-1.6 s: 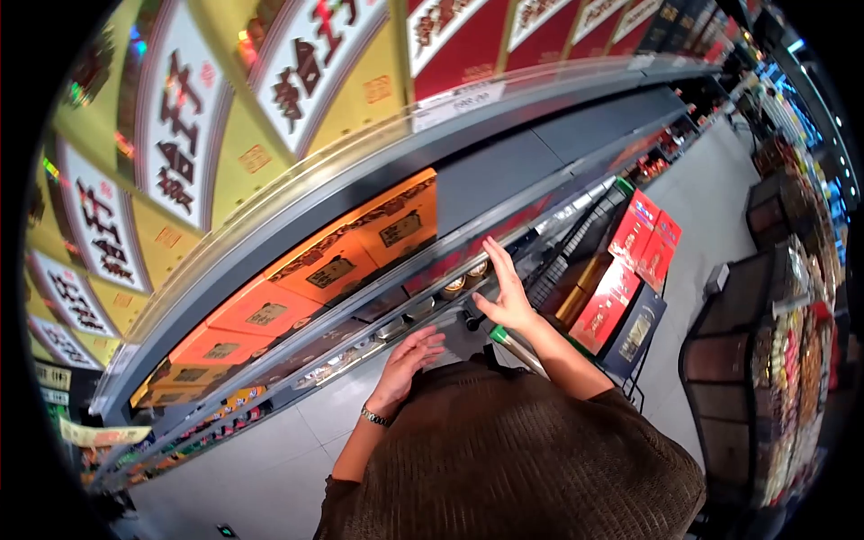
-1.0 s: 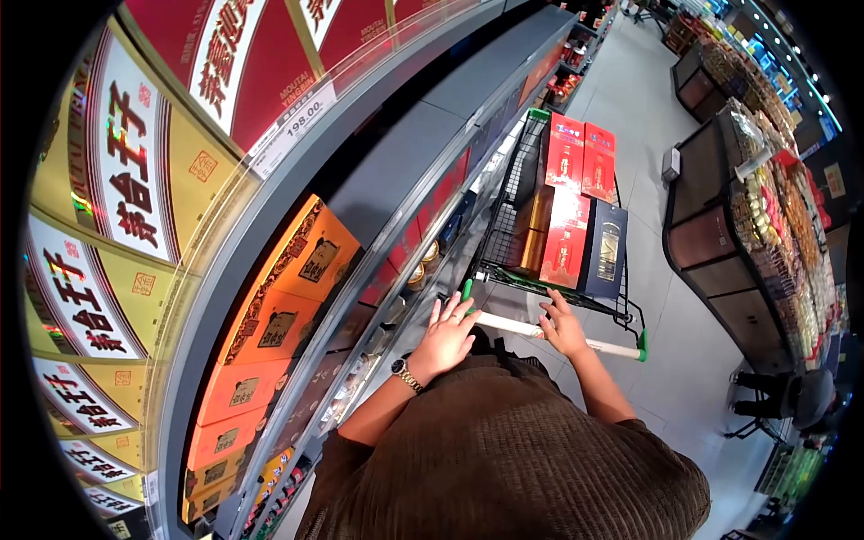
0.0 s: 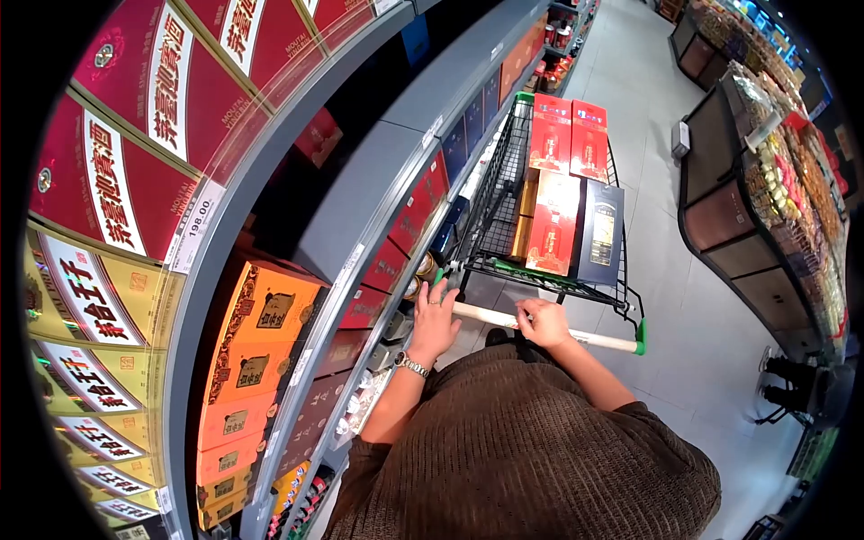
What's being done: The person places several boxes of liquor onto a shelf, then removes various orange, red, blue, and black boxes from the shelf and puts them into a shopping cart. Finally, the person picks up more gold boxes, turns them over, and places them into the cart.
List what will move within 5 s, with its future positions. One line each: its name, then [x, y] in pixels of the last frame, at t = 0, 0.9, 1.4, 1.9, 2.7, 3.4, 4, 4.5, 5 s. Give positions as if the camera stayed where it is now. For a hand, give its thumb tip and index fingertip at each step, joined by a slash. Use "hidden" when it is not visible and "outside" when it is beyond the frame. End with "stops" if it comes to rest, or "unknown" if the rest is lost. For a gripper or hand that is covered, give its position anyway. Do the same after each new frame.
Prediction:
wire shopping cart with green trim: [551, 223] [592, 183] [605, 189] [604, 191] [605, 195] [602, 187] [597, 200] [594, 217] [567, 211]
red liquor box: [552, 223] [552, 223] [552, 223] [552, 223] [552, 223] [552, 223] [552, 223] [552, 223] [618, 237]
left hand: [457, 323]/[455, 291] [523, 286]/[525, 268] [559, 322]/[568, 313] [428, 341]/[427, 334] [412, 298]/[413, 287] [370, 200]/[352, 187] [379, 193]/[368, 192] [389, 197]/[378, 192] [391, 201]/[379, 196]
right hand: [520, 313]/[520, 307] [600, 260]/[598, 253] [635, 236]/[635, 232] [563, 218]/[578, 210] [572, 233]/[579, 228] [537, 205]/[543, 183] [533, 223]/[530, 198] [526, 229]/[520, 202] [602, 227]/[625, 206]

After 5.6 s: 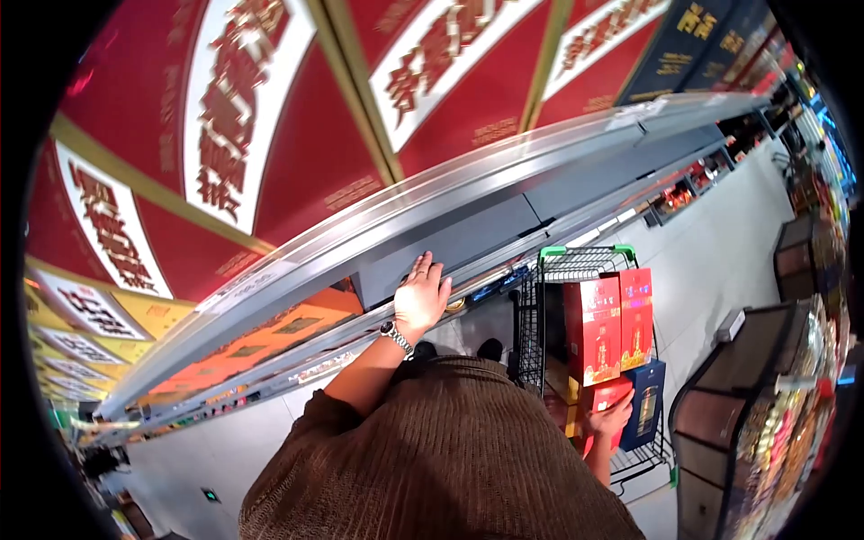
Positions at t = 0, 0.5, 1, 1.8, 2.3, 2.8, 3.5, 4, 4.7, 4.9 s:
red liquor box: [607, 409] [658, 427] [607, 351] [453, 269] [420, 272] [391, 274] [368, 281] [360, 282] stops
left hand: [446, 280]/[438, 264] [453, 294]/[454, 268] [517, 312]/[555, 352] [398, 272]/[415, 266] [365, 301]/[378, 280] [376, 312]/[345, 271] [391, 356]/[360, 316] [409, 362]/[408, 336] [458, 351]/[462, 325] [471, 355]/[474, 328]
right hand: [594, 411]/[637, 389] [660, 433]/[703, 455] [552, 379]/[641, 368] [433, 294]/[438, 251] [376, 241]/[394, 221] [438, 229]/[420, 217] [387, 225]/[373, 245] [391, 234]/[375, 241] [605, 327]/[626, 319] [594, 333]/[629, 319]

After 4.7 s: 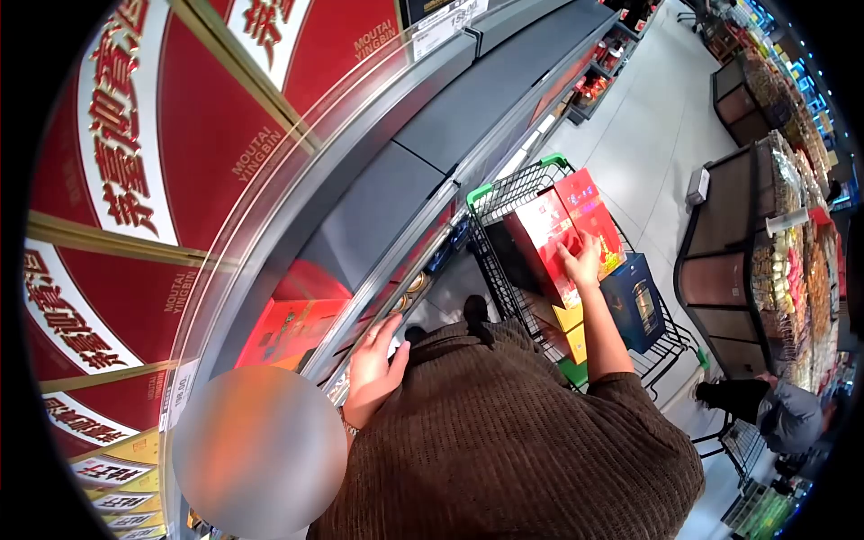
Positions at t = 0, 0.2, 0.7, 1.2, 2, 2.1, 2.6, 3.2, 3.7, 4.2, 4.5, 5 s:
red liquor box: [547, 244] [548, 242] [545, 245] [544, 250] [566, 198] [545, 183] [413, 190] [339, 242] [324, 267] [331, 255] stops
left hand: [406, 344]/[398, 317] [419, 342]/[411, 315] [420, 349]/[410, 322] [424, 351]/[415, 323] [486, 351]/[497, 315] [502, 334]/[501, 276] [383, 253]/[393, 229] [362, 330]/[373, 300] [367, 339]/[379, 312] [370, 338]/[380, 314] [371, 341]/[379, 320] [398, 328]/[407, 310]
right hand: [559, 246]/[578, 229] [551, 256]/[582, 227] [541, 250]/[577, 224] [529, 262]/[570, 220] [595, 231]/[582, 197] [575, 218]/[561, 182] [412, 232]/[429, 184] [326, 273]/[369, 185] [365, 232]/[346, 199] [374, 195]/[356, 194] [522, 191]/[538, 173] [568, 227]/[603, 188]

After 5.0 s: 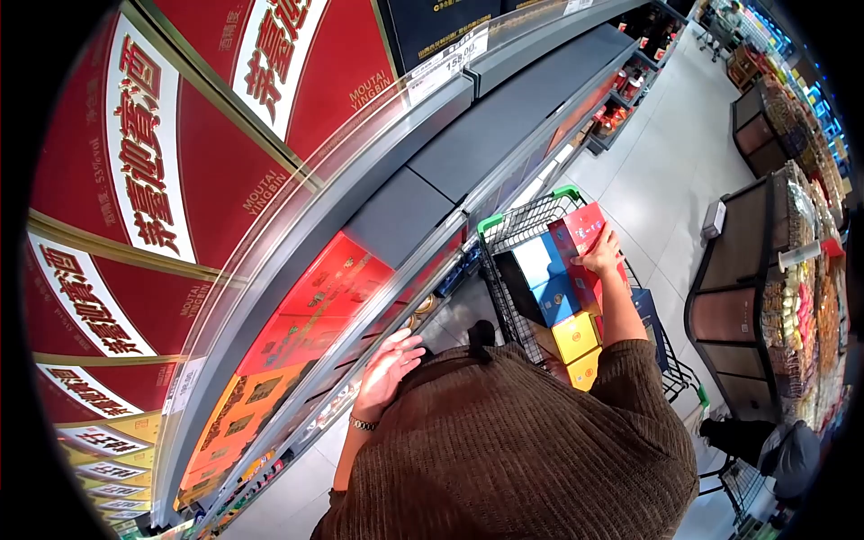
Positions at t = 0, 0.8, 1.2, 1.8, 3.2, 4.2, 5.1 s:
wire shopping cart with green trim: [578, 300] [578, 300] [578, 300] [578, 300] [578, 300] [572, 344] [592, 361]
red liquor box: [587, 252] [600, 226] [530, 201] [412, 199] [396, 216] [381, 216] [381, 216]
left hand: [397, 349]/[407, 332] [455, 342]/[476, 327] [503, 274]/[517, 250] [413, 251]/[429, 239] [371, 366]/[378, 347] [401, 374]/[409, 361] [457, 439]/[462, 425]
right hand: [575, 261]/[612, 223] [601, 251]/[656, 216] [542, 247]/[567, 202] [401, 248]/[466, 169] [415, 162]/[403, 159] [536, 398]/[544, 399] [562, 391]/[562, 392]

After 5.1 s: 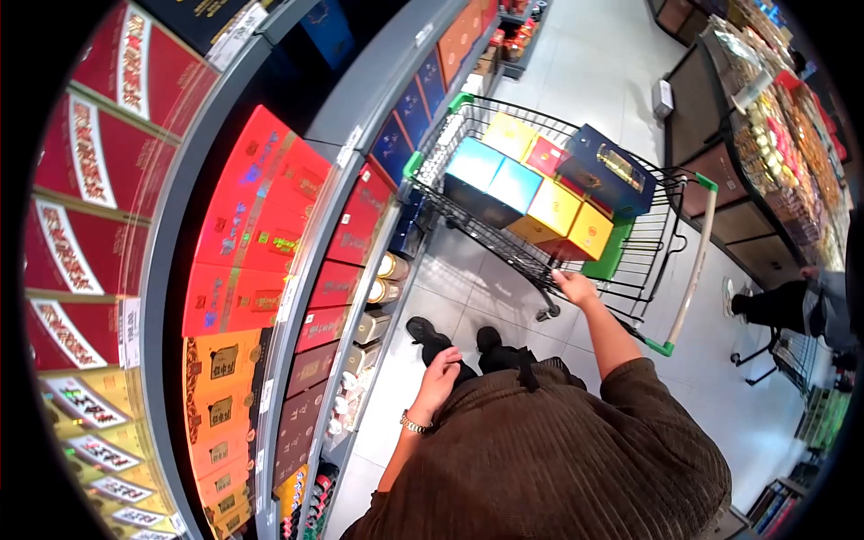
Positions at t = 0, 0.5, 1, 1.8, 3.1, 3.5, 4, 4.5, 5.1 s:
wire shopping cart with green trim: [556, 213] [546, 201] [551, 203] [558, 214] [556, 217] [545, 227] [545, 211] [552, 187] [537, 133]
navy and blue liquor box: [607, 170] [607, 170] [607, 170] [607, 170] [607, 170] [607, 170] [607, 170] [607, 170] [597, 99]
left hand: [458, 366]/[457, 349] [433, 397]/[427, 383] [429, 407]/[421, 392] [458, 387]/[448, 370] [450, 392]/[438, 375] [416, 383]/[403, 362] [400, 384]/[390, 364] [419, 330]/[409, 314] [450, 244]/[439, 235]
right hand: [552, 271]/[558, 277] [568, 256]/[573, 268] [563, 260]/[573, 263] [551, 267]/[556, 270] [547, 288]/[555, 295] [543, 301]/[550, 306] [544, 276]/[554, 286] [560, 249]/[567, 257] [577, 113]/[589, 85]

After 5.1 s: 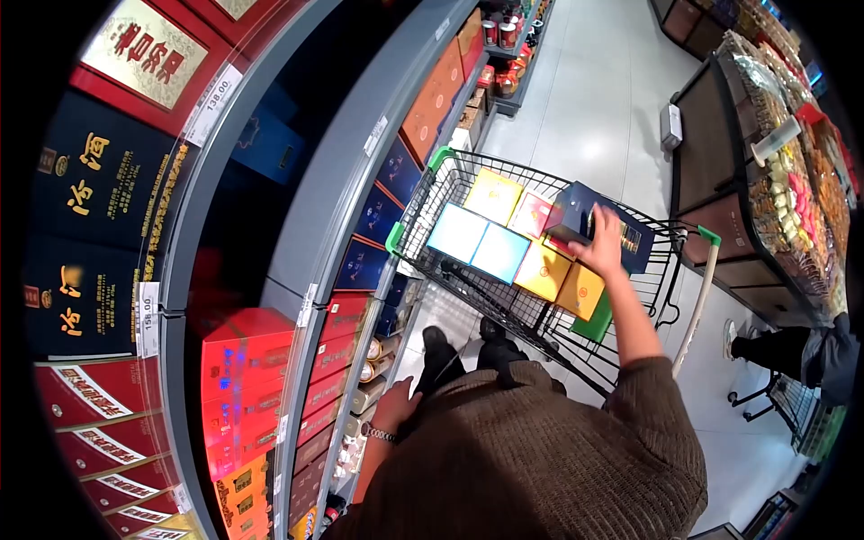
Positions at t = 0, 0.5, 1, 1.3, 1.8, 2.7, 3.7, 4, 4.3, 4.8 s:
navy and blue liquor box: [601, 229] [592, 214] [599, 204] [573, 198] [558, 228] [538, 233] [280, 259] [283, 255] [273, 262] [267, 285]
left hand: [419, 395]/[410, 378] [398, 387]/[388, 371] [391, 370]/[387, 351] [412, 346]/[413, 326] [416, 349]/[418, 331] [400, 333]/[418, 322] [286, 353]/[277, 313] [299, 385]/[298, 349] [301, 401]/[297, 369] [306, 394]/[305, 364]
right hand: [573, 244]/[595, 207] [565, 230]/[566, 171] [587, 224]/[608, 158] [565, 230]/[608, 163] [557, 274]/[595, 210] [523, 280]/[499, 214] [252, 303]/[188, 305] [238, 276]/[213, 249] [210, 285]/[191, 253] [209, 318]/[189, 289]

